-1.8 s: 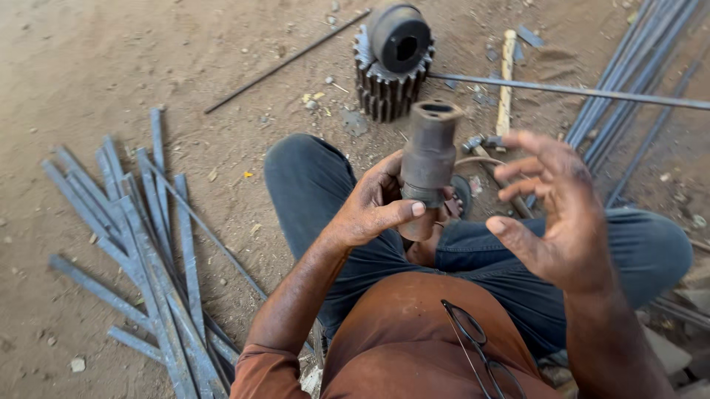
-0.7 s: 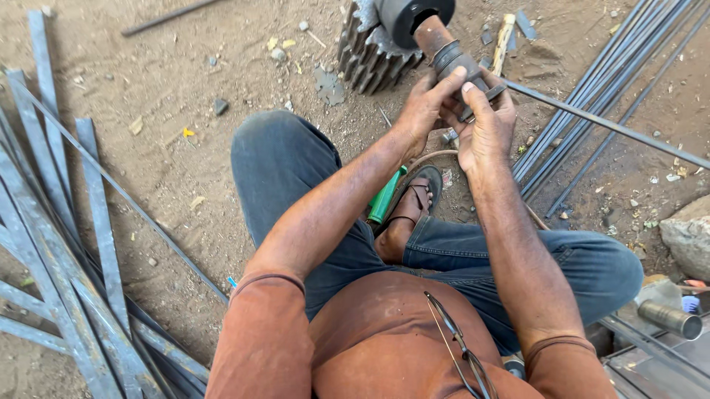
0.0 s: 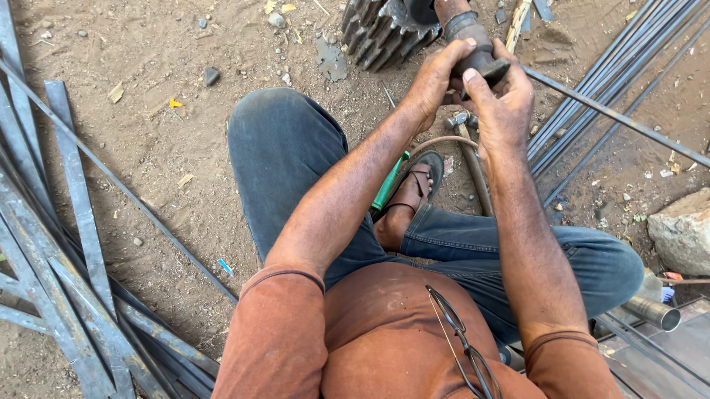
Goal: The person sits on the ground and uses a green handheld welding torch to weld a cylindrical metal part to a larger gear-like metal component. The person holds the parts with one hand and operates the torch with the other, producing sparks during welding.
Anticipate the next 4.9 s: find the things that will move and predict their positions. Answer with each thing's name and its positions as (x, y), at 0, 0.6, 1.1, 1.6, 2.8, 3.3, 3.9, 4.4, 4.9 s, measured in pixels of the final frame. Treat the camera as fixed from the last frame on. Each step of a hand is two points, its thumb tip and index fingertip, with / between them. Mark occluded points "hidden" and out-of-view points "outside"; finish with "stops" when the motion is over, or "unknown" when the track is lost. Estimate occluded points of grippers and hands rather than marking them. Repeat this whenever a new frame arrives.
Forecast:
cylindrical flanged metal part: (467, 39) (469, 44) (465, 39) (457, 27) stops
left hand: (466, 46)/(475, 59) (385, 23)/(393, 23) (398, 17)/(395, 0) (393, 19)/(390, 1) (393, 18)/(396, 2) (393, 17)/(395, 1) (446, 31)/(449, 38) (448, 40)/(452, 41) (439, 44)/(446, 53)
right hand: (471, 75)/(496, 41) (475, 69)/(498, 43) (469, 66)/(494, 38) (461, 48)/(488, 18) (448, 56)/(480, 13) (443, 65)/(467, 16) (466, 64)/(467, 19) (466, 50)/(488, 33) (454, 48)/(480, 19)

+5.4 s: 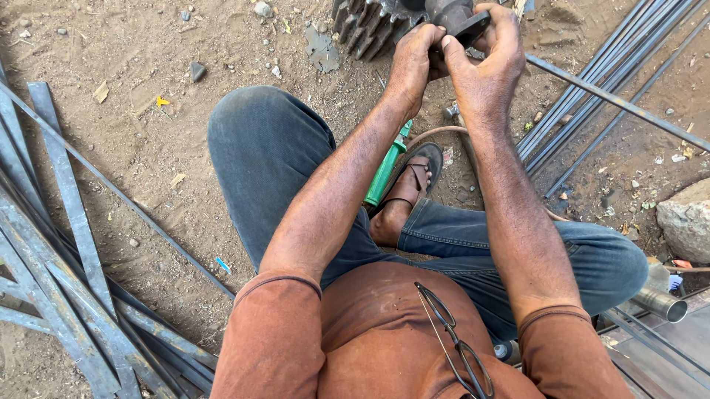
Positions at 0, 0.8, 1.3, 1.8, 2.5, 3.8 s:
cylindrical flanged metal part: (451, 14) (456, 17) (458, 20) (462, 23) (459, 30) (438, 24)
green welding torch with cable: (387, 167) (387, 167) (387, 167) (387, 167) (387, 166) (439, 126)
left hand: (437, 32)/(445, 41) (443, 24)/(452, 27) (442, 24)/(451, 28) (442, 21)/(450, 28) (446, 26)/(448, 26) (431, 32)/(435, 45)
right hand: (448, 40)/(478, 7) (445, 39)/(476, 6) (444, 39)/(474, 1) (445, 43)/(478, 1) (372, 175)/(377, 171) (408, 126)/(407, 127)

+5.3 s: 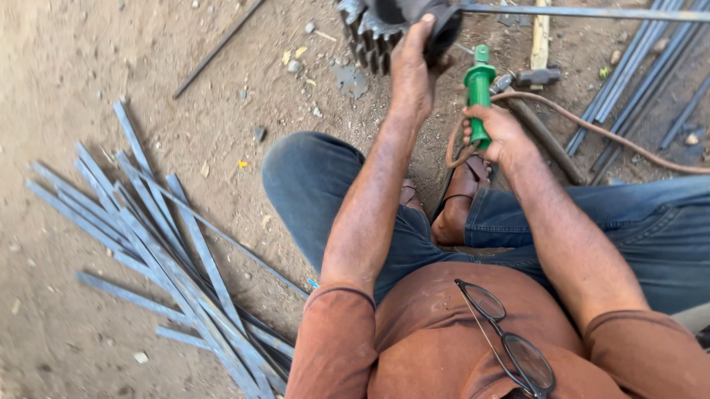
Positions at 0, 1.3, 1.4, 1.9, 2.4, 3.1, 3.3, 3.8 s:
cylindrical flanged metal part: (435, 19) (441, 14) (442, 14) (438, 30) (432, 11) (434, 22) (439, 29) (442, 38)
right hand: (463, 112)/(465, 108) (461, 117)/(469, 107) (460, 118)/(471, 105) (459, 109)/(460, 111) (463, 108)/(464, 106) (456, 124)/(470, 118) (455, 123)/(461, 119) (456, 118)/(465, 110)

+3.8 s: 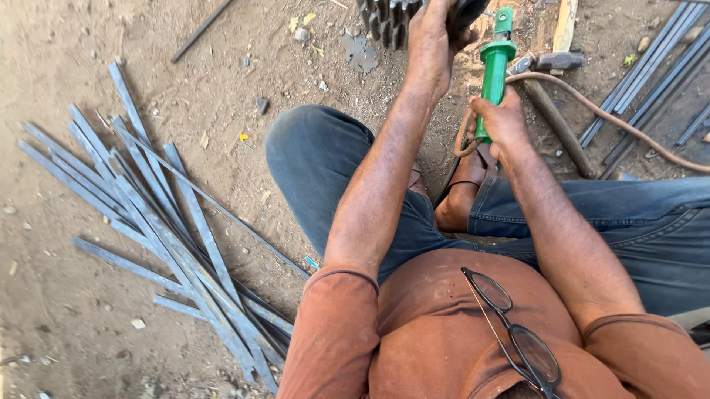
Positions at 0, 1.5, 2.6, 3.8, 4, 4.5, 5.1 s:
green welding torch with cable: (495, 74) (555, 91) (543, 86) (538, 85) stops
left hand: outside outside/(454, 6) outside/(455, 3) (448, 3)/(460, 10) (455, 3)/(465, 10) (453, 5)/(465, 11) (458, 5)/(468, 16)
right hand: (472, 101)/(481, 94) (531, 135)/(559, 94) (516, 128)/(544, 84) stops

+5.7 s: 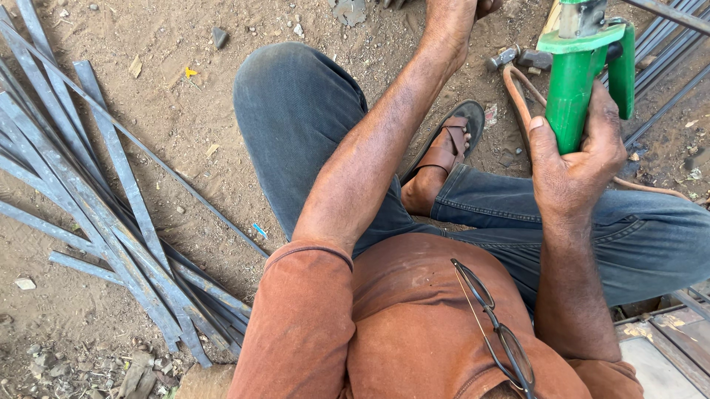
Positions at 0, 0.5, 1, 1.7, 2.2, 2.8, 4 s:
left hand: outside/(484, 2) outside/(485, 1) outside outside outside outside outside/(484, 1)

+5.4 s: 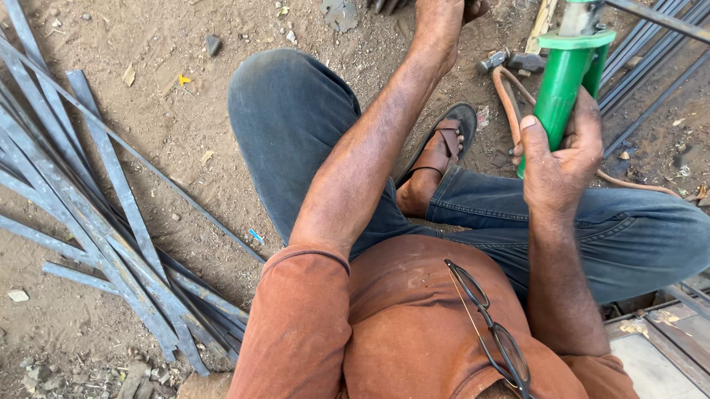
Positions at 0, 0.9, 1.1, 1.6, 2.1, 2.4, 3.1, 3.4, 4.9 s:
right hand: (531, 118)/(565, 84) (552, 113)/(549, 92) (540, 114)/(559, 95) (526, 115)/(557, 83) (525, 115)/(554, 86) (526, 116)/(557, 86) (524, 118)/(552, 89) (531, 118)/(567, 89) (522, 115)/(553, 85)

